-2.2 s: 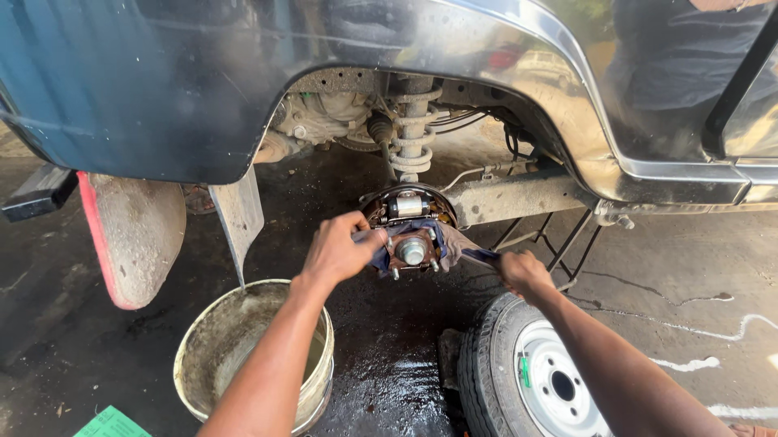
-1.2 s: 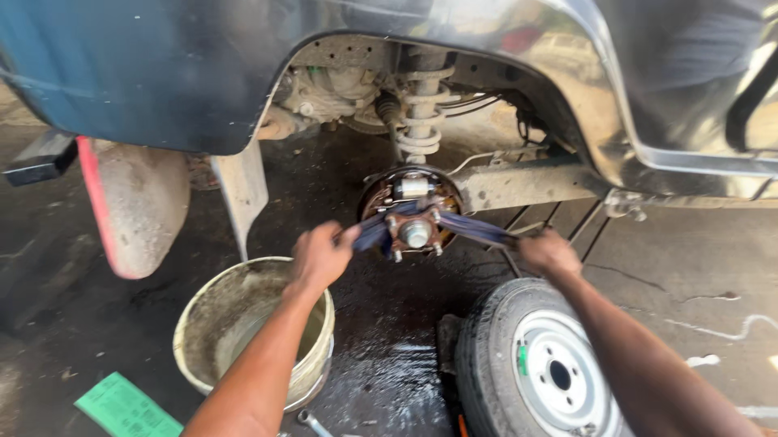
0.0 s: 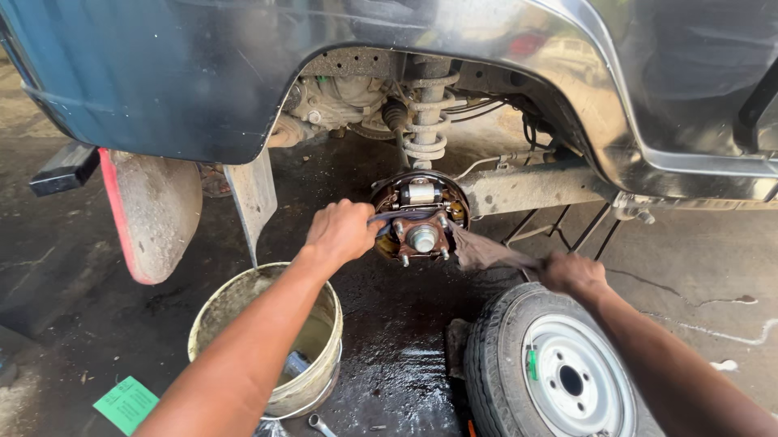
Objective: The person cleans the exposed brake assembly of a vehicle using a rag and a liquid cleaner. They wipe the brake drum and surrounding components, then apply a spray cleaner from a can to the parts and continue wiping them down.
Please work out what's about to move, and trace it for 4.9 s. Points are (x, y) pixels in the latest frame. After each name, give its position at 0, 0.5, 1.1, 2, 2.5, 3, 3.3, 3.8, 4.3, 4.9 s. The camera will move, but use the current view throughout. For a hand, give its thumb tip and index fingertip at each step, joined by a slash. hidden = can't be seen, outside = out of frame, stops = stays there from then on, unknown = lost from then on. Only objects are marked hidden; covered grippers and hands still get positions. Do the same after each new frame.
dark blue rag: (472, 249) (473, 252) (459, 233) (456, 244) (450, 227) (451, 237) (456, 231) (455, 243) (458, 210) (469, 227)
left hand: (375, 230)/(361, 229) (374, 221)/(363, 218) (368, 243)/(364, 236) (380, 256)/(392, 231) (346, 289)/(366, 266) (374, 260)/(373, 253) (367, 285)/(379, 267) (367, 265)/(380, 232) (357, 278)/(375, 251) (367, 253)/(377, 235)
right hand: (530, 260)/(544, 266) (531, 266)/(543, 276) (492, 248)/(476, 210) (467, 256)/(461, 242) (454, 241)/(449, 225) (469, 247)/(448, 220) (467, 247)/(449, 222) (469, 263)/(480, 255) (498, 211)/(499, 210) (506, 239)/(526, 243)

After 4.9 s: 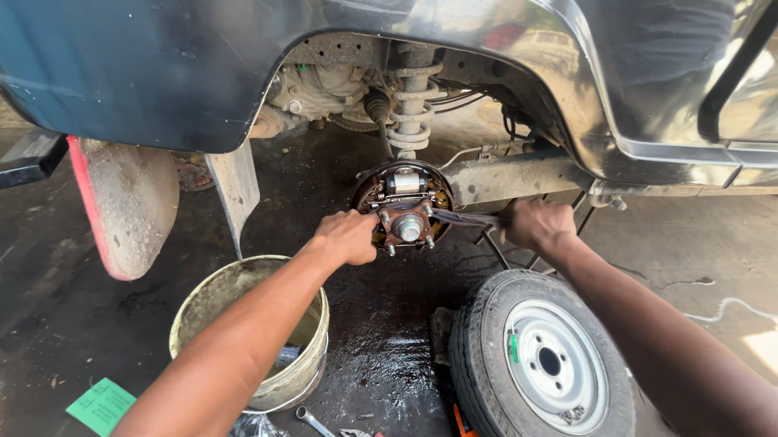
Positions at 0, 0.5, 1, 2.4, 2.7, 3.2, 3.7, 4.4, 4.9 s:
dark blue rag: (459, 218) (440, 253) (449, 254) (445, 251) (440, 252) (449, 227) (451, 186) (464, 337) (446, 267)
left hand: (360, 247)/(370, 230) (358, 244)/(366, 230) (351, 247)/(371, 225) (363, 269)/(362, 264) (354, 251)/(363, 234) (347, 229)/(350, 223) (398, 177)/(402, 167) (427, 307)/(421, 314) (371, 243)/(363, 247)
right hand: (495, 229)/(515, 232) (435, 228)/(432, 206) (457, 225)/(448, 220) (456, 225)/(433, 198) (457, 251)/(461, 240) (457, 198)/(461, 191) (501, 151)/(498, 144) (463, 309)/(450, 301) (444, 245)/(446, 247)

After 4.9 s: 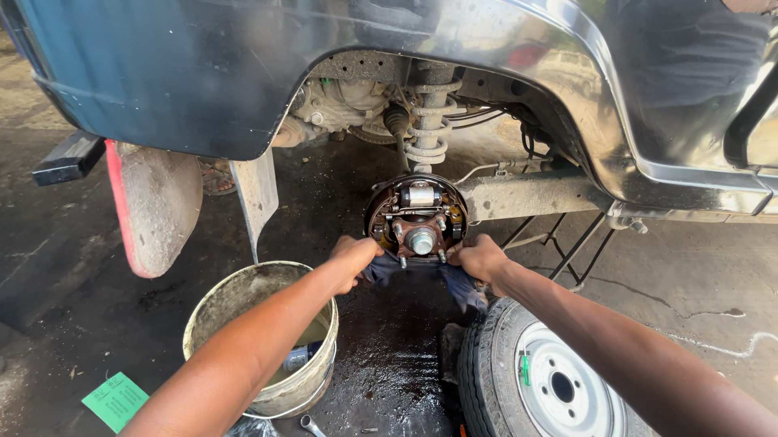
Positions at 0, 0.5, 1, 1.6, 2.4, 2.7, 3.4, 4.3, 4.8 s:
dark blue rag: (452, 279) (420, 282) (430, 281) (457, 237) (415, 260) (372, 228) (372, 225) (400, 291) (438, 317)
left hand: (378, 251)/(371, 255) (365, 222)/(360, 232) (370, 239)/(354, 234) (377, 177)/(373, 189) (354, 182)/(352, 186) (322, 139)/(324, 138) (330, 154)/(338, 162) (377, 335)/(375, 331) (394, 313)/(394, 307)
right hand: (451, 256)/(453, 258) (459, 232)/(457, 223) (459, 249)/(491, 251) (483, 186)/(494, 190) (461, 239)/(480, 238) (454, 231)/(461, 236) (463, 204)/(471, 214) (481, 243)/(486, 245) (471, 247)/(476, 248)

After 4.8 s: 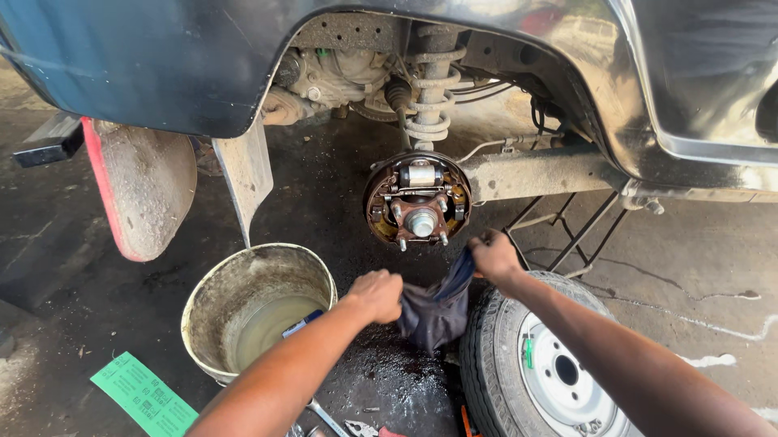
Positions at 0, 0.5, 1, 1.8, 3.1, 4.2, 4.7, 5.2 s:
dark blue rag: (435, 310) (436, 282) (411, 288) (388, 299) (424, 308) (466, 252) (495, 202) (504, 208)
blue and white can: (301, 324) (301, 324) (301, 324) (301, 324) (304, 313) (445, 208) (446, 172) (475, 166)
left hand: (390, 306)/(390, 299) (438, 272)/(426, 276) (398, 281)/(405, 273) (289, 318)/(291, 306) (313, 329)/(325, 311) (453, 208)/(435, 188) (423, 200)/(438, 166) (399, 195)/(414, 173)
right hand: (469, 238)/(475, 239) (458, 240)/(443, 256) (415, 265)/(402, 271) (361, 294)/(368, 288) (397, 307)/(403, 295) (434, 242)/(444, 218) (466, 209)/(480, 177) (470, 203)/(511, 187)

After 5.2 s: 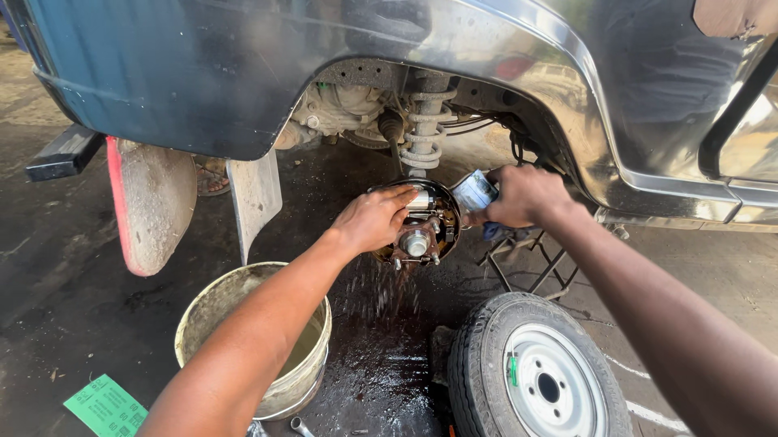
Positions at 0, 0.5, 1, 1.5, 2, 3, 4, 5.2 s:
dark blue rag: (496, 229) (481, 211) (507, 225) (475, 215) (502, 222) hidden (440, 278) (437, 323)
blue and white can: (475, 192) (452, 174) (476, 193) (457, 174) (465, 195) (461, 185) (359, 253) (246, 346)
left hand: (398, 214)/(412, 195) (424, 212)/(446, 196) (406, 206)/(411, 192) (415, 206)/(425, 191) (372, 205)/(363, 215) (377, 194)/(385, 238) (362, 271)/(364, 237) (281, 348)/(283, 344)
right hand: (465, 223)/(502, 210) (452, 209)/(476, 181) (481, 223)/(490, 185) (452, 206)/(473, 160) (480, 226)/(486, 189) (481, 192)/(495, 183) (410, 269)/(421, 254) (421, 324)/(420, 312)

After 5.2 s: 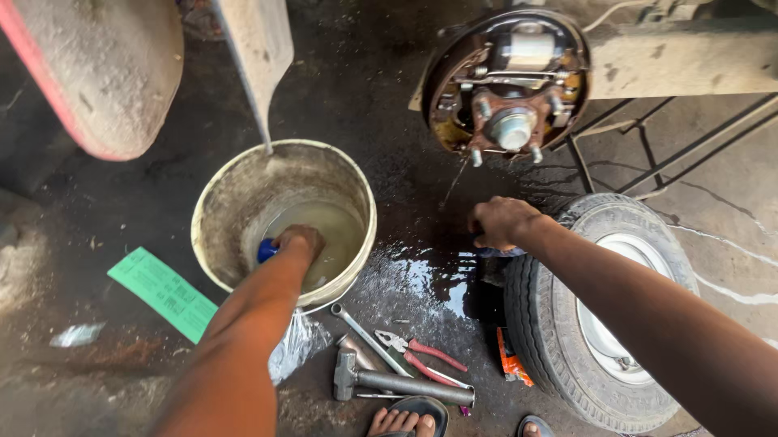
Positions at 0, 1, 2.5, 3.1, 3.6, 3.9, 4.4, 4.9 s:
dark blue rag: (498, 251) (462, 260) stops
blue and white can: (269, 250) (393, 182) (682, 63) (664, 58) (604, 35) (622, 23) (579, 200) (465, 221)
left hand: (308, 254)/(310, 249) (405, 187)/(391, 149) (526, 102)/(529, 50) (492, 92)/(537, 65) (477, 50)/(422, 84) (471, 50)/(436, 125) (413, 106)/(399, 136) (452, 238)/(417, 193)
right hand: (473, 246)/(472, 231) (490, 222)/(480, 209) (650, 101)/(706, 62) (631, 91)/(683, 10) (596, 92)/(603, 9) (586, 90)/outside (569, 201)/(562, 155) (472, 203)/(484, 215)

